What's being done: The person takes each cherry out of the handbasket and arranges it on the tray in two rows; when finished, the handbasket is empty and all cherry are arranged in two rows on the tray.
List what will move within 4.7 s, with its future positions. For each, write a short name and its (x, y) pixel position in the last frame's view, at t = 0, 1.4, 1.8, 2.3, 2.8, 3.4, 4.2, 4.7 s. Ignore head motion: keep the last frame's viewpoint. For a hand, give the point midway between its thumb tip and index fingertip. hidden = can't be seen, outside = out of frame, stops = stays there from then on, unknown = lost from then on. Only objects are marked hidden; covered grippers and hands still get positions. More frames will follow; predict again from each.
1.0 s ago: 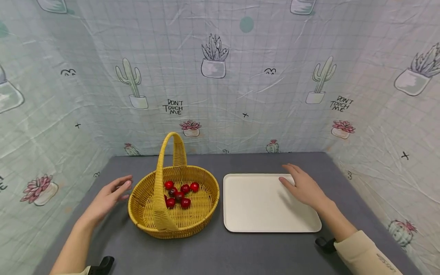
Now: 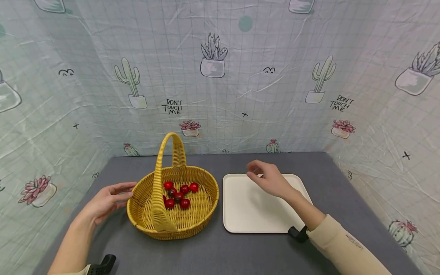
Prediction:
right hand: (245, 172) (201, 177) (194, 180) (190, 182) (189, 187) (189, 191) (186, 195) (188, 190)

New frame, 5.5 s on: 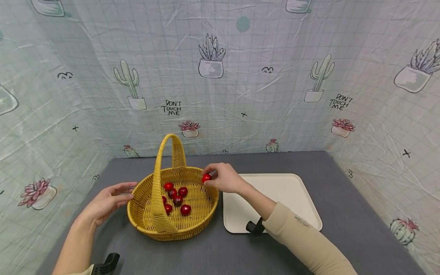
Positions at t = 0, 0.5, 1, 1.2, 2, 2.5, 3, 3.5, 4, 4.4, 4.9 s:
red cherry: (206, 179) (216, 173) (227, 172) (230, 172) (239, 181) (238, 186) stops
right hand: (201, 181) (211, 174) (222, 173) (226, 174) (236, 184) (235, 189) (233, 190) (234, 190) (235, 187) (229, 180) (214, 180)

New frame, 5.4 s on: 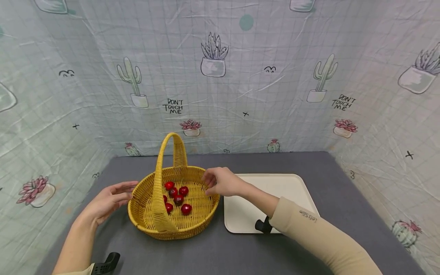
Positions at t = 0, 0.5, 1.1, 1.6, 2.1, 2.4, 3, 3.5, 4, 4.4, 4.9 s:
dark red cherry: (186, 209) (186, 209) (186, 209) (185, 209) (186, 208) (187, 206) (188, 200) (198, 197) (213, 190) (224, 184) (235, 181)
right hand: (202, 189) (189, 201) (185, 209) (183, 212) (183, 212) (184, 210) (184, 204) (194, 199) (209, 193) (221, 187) (232, 184)

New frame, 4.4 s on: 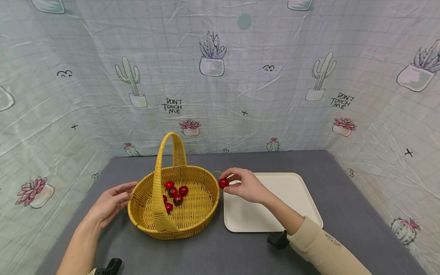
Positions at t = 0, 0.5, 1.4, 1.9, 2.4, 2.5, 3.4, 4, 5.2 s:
dark red cherry: (223, 183) (234, 181) (252, 179) (257, 183) (255, 185) stops
right hand: (220, 186) (231, 184) (249, 181) (254, 185) (252, 187) (252, 187) (252, 187) (249, 178) (200, 182)

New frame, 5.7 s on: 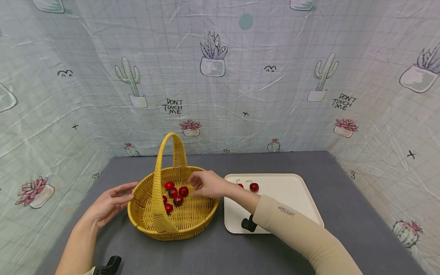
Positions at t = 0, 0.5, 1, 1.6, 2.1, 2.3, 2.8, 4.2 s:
dark red cherry: (184, 192) (184, 192) (184, 192) (183, 192) (185, 191) (186, 189) (189, 186) (231, 178)
right hand: (188, 190) (184, 190) (181, 191) (180, 194) (181, 193) (183, 192) (184, 190) (229, 181)

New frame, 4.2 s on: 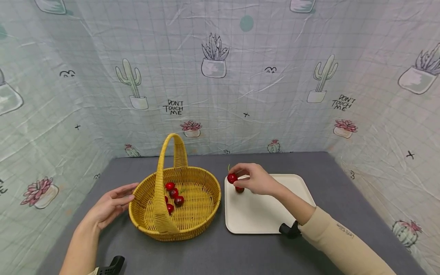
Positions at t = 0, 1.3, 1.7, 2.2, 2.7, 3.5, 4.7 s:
dark red cherry: (232, 178) (266, 182) (269, 186) (268, 187) (271, 186) (270, 186) hidden
right hand: (230, 181) (265, 184) (267, 189) (267, 189) (270, 189) (269, 176) (212, 177)

